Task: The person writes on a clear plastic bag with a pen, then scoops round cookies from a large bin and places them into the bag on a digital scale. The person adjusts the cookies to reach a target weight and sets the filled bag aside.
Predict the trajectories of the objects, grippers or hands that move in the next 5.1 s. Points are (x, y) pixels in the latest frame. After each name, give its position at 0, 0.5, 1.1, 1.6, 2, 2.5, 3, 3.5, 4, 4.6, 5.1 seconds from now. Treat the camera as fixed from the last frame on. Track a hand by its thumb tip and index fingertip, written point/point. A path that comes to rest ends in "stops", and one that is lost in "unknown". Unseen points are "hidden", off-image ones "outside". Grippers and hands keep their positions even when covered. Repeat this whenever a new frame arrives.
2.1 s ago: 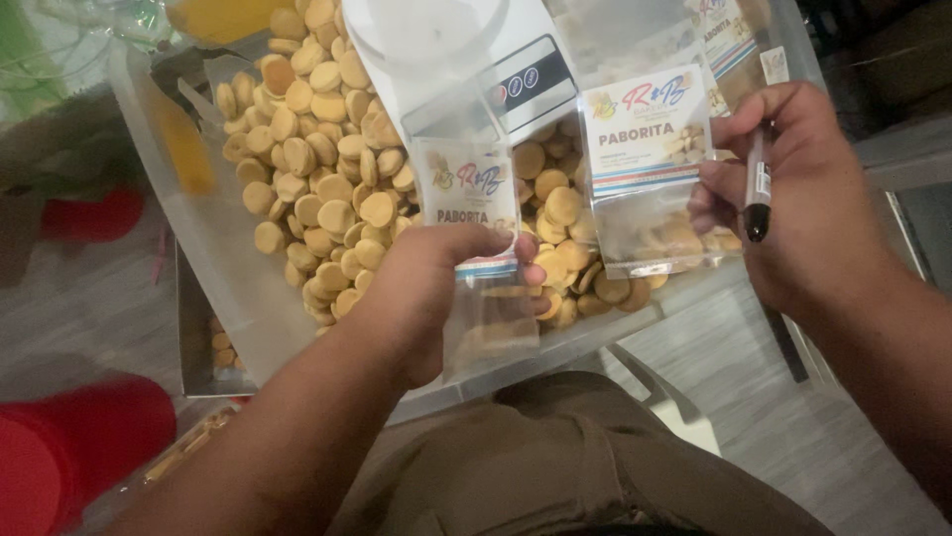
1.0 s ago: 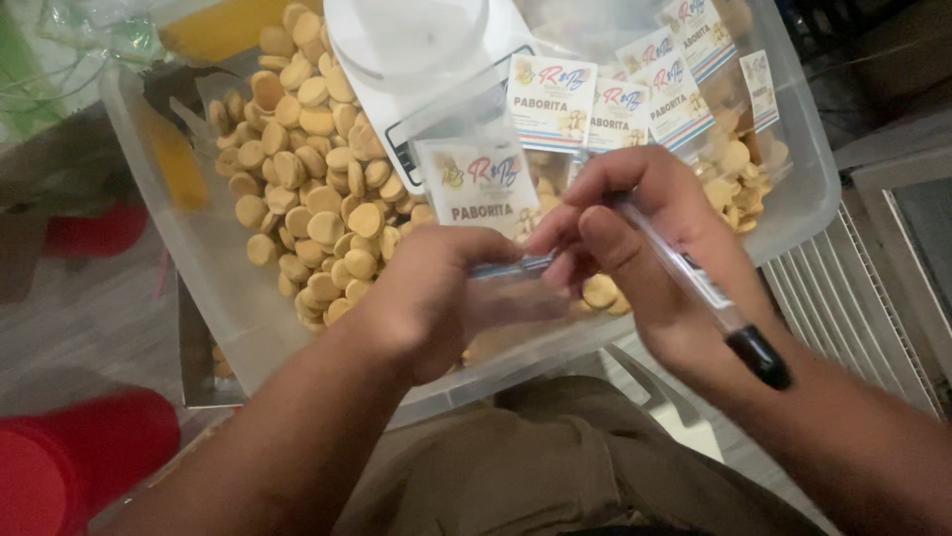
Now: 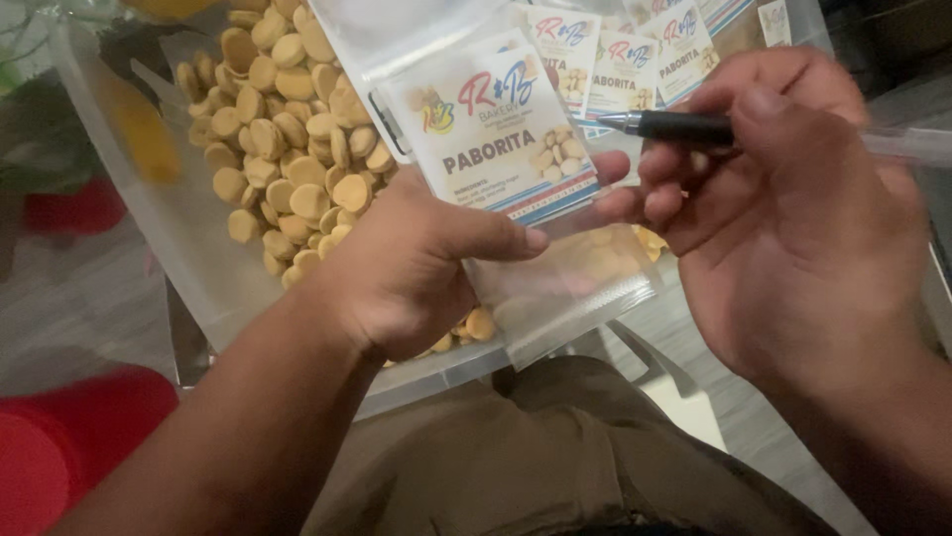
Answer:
clear pen with black grip: (773, 134) (765, 145) (748, 165) (749, 182) (754, 176) (752, 169) (750, 168) (731, 205) (857, 101) (766, 98) (752, 124)
clear Paborita-labelled bag: (495, 149) (480, 133) (477, 114) (478, 120) (483, 122) (487, 119) (488, 121) (512, 129) (698, 49) hidden hidden
clear Paborita-labelled bag: hidden hidden hidden hidden hidden hidden hidden hidden (491, 111) (481, 96) (482, 85)
left hand: (529, 232)/(568, 140) (518, 205)/(565, 126) (518, 191)/(563, 142) (521, 184)/(572, 149) (522, 192)/(570, 165) (529, 199)/(566, 159) (528, 195)/(568, 157) (556, 201)/(586, 158) (538, 185)/(576, 131) (524, 167)/(565, 99) (535, 162)/(570, 145)
right hand: (780, 97)/(718, 105) (745, 112)/(727, 127) (672, 148)/(706, 130) (662, 160)/(703, 140) (678, 163)/(716, 133) (678, 149)/(715, 126) (672, 151)/(721, 118) (628, 146)/(675, 89) (764, 64)/(761, 79) (832, 86)/(724, 117) (696, 107)/(696, 121)

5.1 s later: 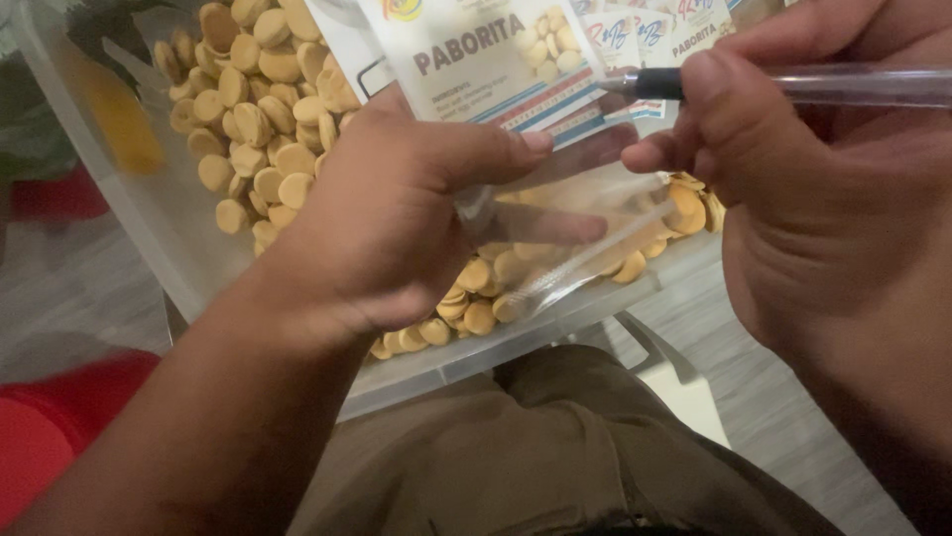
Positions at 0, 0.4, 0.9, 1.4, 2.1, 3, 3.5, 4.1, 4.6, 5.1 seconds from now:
clear pen with black grip: (781, 85) (783, 105) (778, 105) (776, 105) (835, 78) (766, 134) (762, 139) (758, 117) (706, 194) (689, 150)
clear Paborita-labelled bag: (479, 48) (485, 55) (485, 64) (491, 68) (609, 37) outside stops
clear Paborita-labelled bag: hidden hidden hidden hidden (488, 109) (478, 74) (476, 76) (476, 80) (523, 130) (619, 44)
left hand: (538, 132)/(575, 115) (542, 140)/(577, 124) (542, 144)/(578, 119) (539, 155)/(582, 86) (558, 157)/(588, 118) (524, 120)/(562, 47) (526, 121)/(562, 30) (522, 133)/(554, 44) (568, 182)/(585, 171) (485, 238)/(495, 233)
right hand: (719, 65)/(716, 84) (706, 78)/(717, 84) (717, 87)/(728, 93) (716, 86)/(738, 85) (689, 42)/(725, 36) (692, 80)/(713, 77) (683, 107)/(690, 90) (705, 97)/(718, 90) (598, 186)/(636, 132) (665, 154)/(703, 71)

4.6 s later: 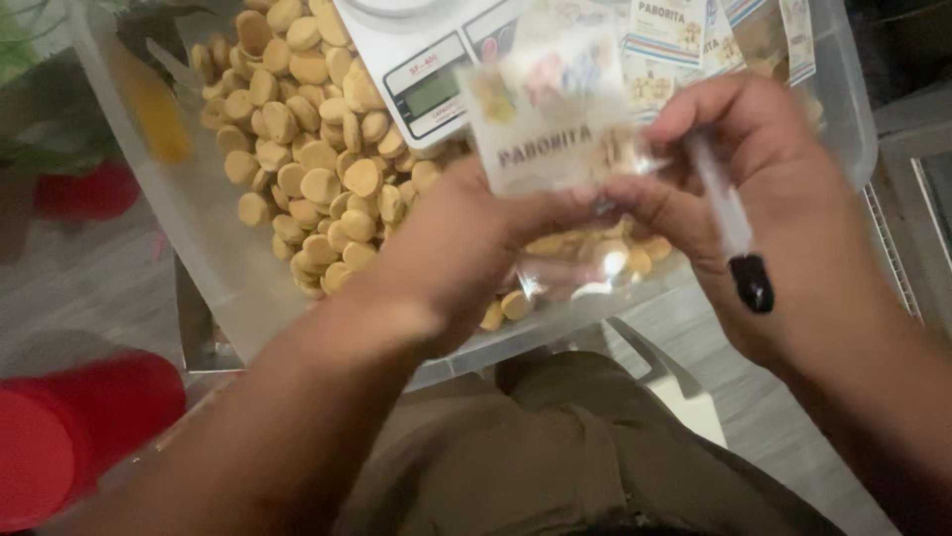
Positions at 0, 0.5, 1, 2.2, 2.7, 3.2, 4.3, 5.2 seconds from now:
clear pen with black grip: (724, 208) (706, 166) (560, 248) (446, 259) (342, 227) hidden hidden hidden
clear Paborita-labelled bag: hidden (537, 57) (537, 57) (537, 57) (537, 57) (537, 57) (537, 57) (577, 67)
clear Paborita-labelled bag: (550, 141) (654, 65) stops
clear Paborita-labelled bag: (797, 37) (797, 37) (797, 37) (797, 37) (797, 37) (797, 37) (799, 58) (773, 87)
left hand: (591, 192)/(605, 182) (505, 244)/(513, 239) (497, 293)/(528, 310) (421, 327)/(425, 305) (352, 308)/(348, 289) (78, 112)/(21, 65) (519, 226)/(477, 155) (569, 187)/(533, 129)
right hand: (619, 197)/(659, 147) (682, 169)/(723, 91) (560, 269)/(527, 180) (482, 302)/(446, 185) (510, 287)/(496, 181) (528, 306)/(518, 213) (742, 136)/(790, 100) (750, 134)/(805, 100)

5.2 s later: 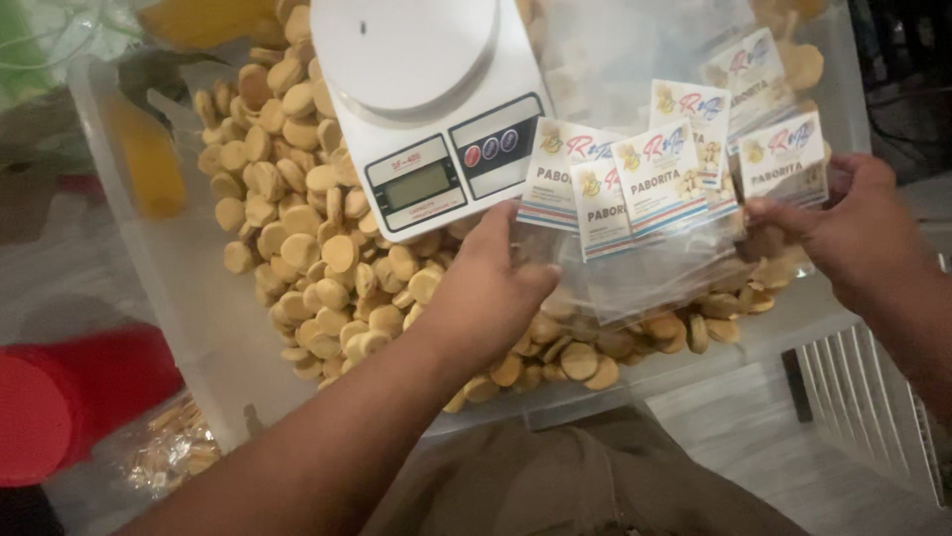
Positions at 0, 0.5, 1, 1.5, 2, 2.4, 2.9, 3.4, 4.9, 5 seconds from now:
clear Paborita-labelled bag: (552, 179) (567, 175) (561, 179) (570, 177) (568, 172) (574, 170) (586, 209) (540, 222) (730, 144) (714, 144)
clear Paborita-labelled bag: (693, 125) (693, 125) (693, 125) (693, 125) (673, 120) (661, 118) (676, 176) (632, 194) (823, 107) (804, 101)
clear Paborita-labelled bag: (660, 179) (660, 179) (660, 179) (660, 179) (608, 185) hidden hidden hidden hidden hidden
clear Paborita-labelled bag: (784, 167) (894, 110) (687, 163) (701, 158) (659, 188) (633, 184) (652, 247) (599, 263) (791, 172) (778, 171)
left hand: (554, 269)/(525, 200) (572, 261)/(533, 202) (583, 245)/(536, 194) (589, 255)/(541, 199) (604, 260)/(576, 201) (625, 273)/(598, 222) (619, 244)/(578, 197) (586, 256)/(561, 227) (542, 272)/(537, 256) (513, 272)/(508, 258)
right hand: (761, 204)/(825, 169) (889, 120)/(900, 97) (688, 179)/(741, 125) (738, 159)/(823, 112) (686, 209)/(721, 170) (657, 204)/(679, 178) (667, 265)/(662, 228) (626, 285)/(633, 288) (802, 155)/(792, 115) (790, 161)/(777, 119)

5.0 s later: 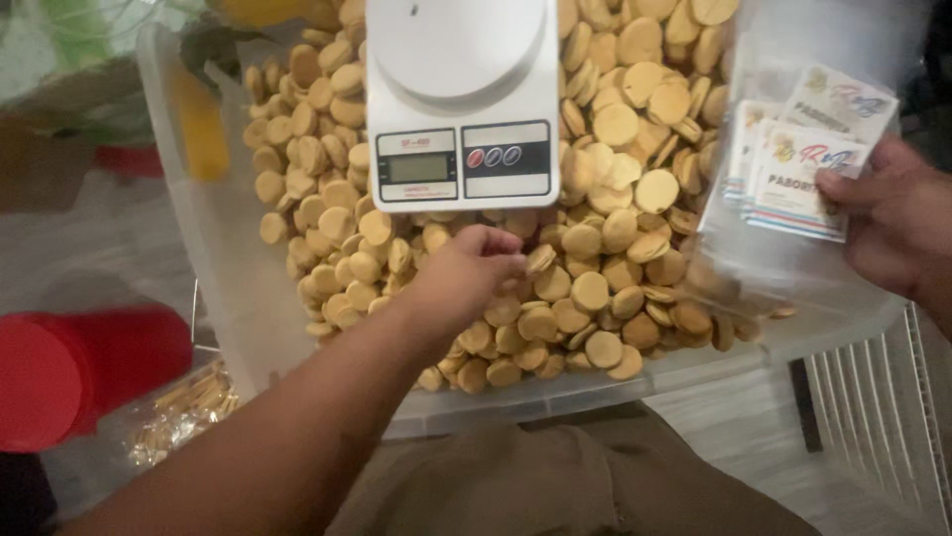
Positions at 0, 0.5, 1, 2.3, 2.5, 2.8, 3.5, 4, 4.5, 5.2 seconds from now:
clear Paborita-labelled bag: (739, 153) (716, 158) (716, 158) hidden hidden hidden hidden hidden hidden hidden
clear Paborita-labelled bag: (836, 113) (795, 104) (795, 104) (815, 101) (834, 87) (830, 86) (821, 75) (870, 115) hidden hidden
clear Paborita-labelled bag: (803, 183) (774, 178) (774, 178) (781, 160) (810, 141) (808, 135) (782, 115) (863, 174) hidden hidden
left hand: (524, 262)/(520, 249) (488, 277)/(488, 264) (484, 289)/(484, 276) (503, 280)/(508, 276) (498, 282)/(503, 279) (482, 288)/(485, 283) (470, 288)/(472, 276) (433, 270)/(435, 260) (436, 290)/(440, 275) (432, 291)/(435, 281)
right hand: (816, 174)/(807, 130) (841, 219)/(839, 189) (843, 239)/(853, 241) (707, 182)/(828, 118) (748, 177)/(824, 109) (741, 156)/(813, 107) (704, 135)/(837, 94) (787, 210)/(832, 183) (783, 168)/(834, 123) unknown

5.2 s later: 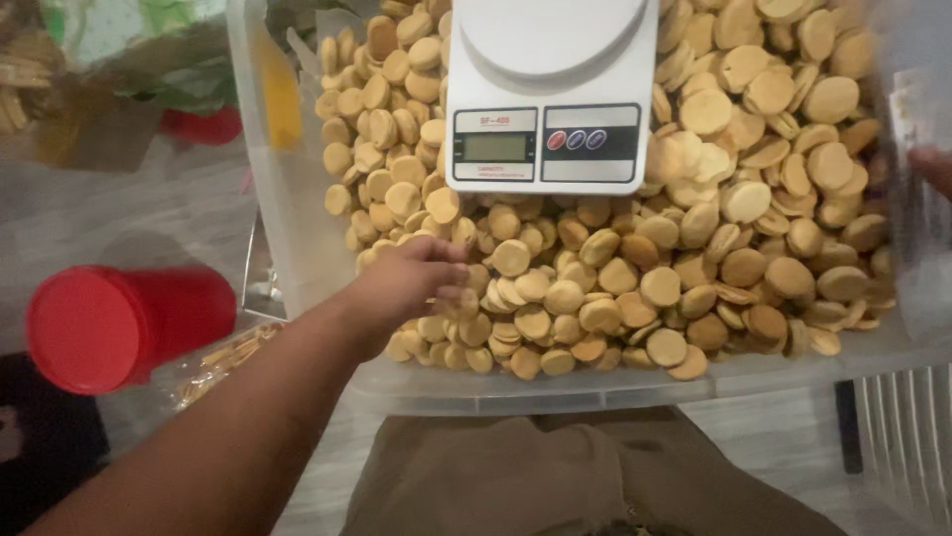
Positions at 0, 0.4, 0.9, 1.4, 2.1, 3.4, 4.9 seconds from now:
left hand: (463, 271)/(465, 261) (463, 272)/(464, 264) (455, 276)/(457, 263) (455, 274)/(458, 264) (457, 281)/(458, 272) (458, 290)/(458, 280) (626, 275)/(640, 256)

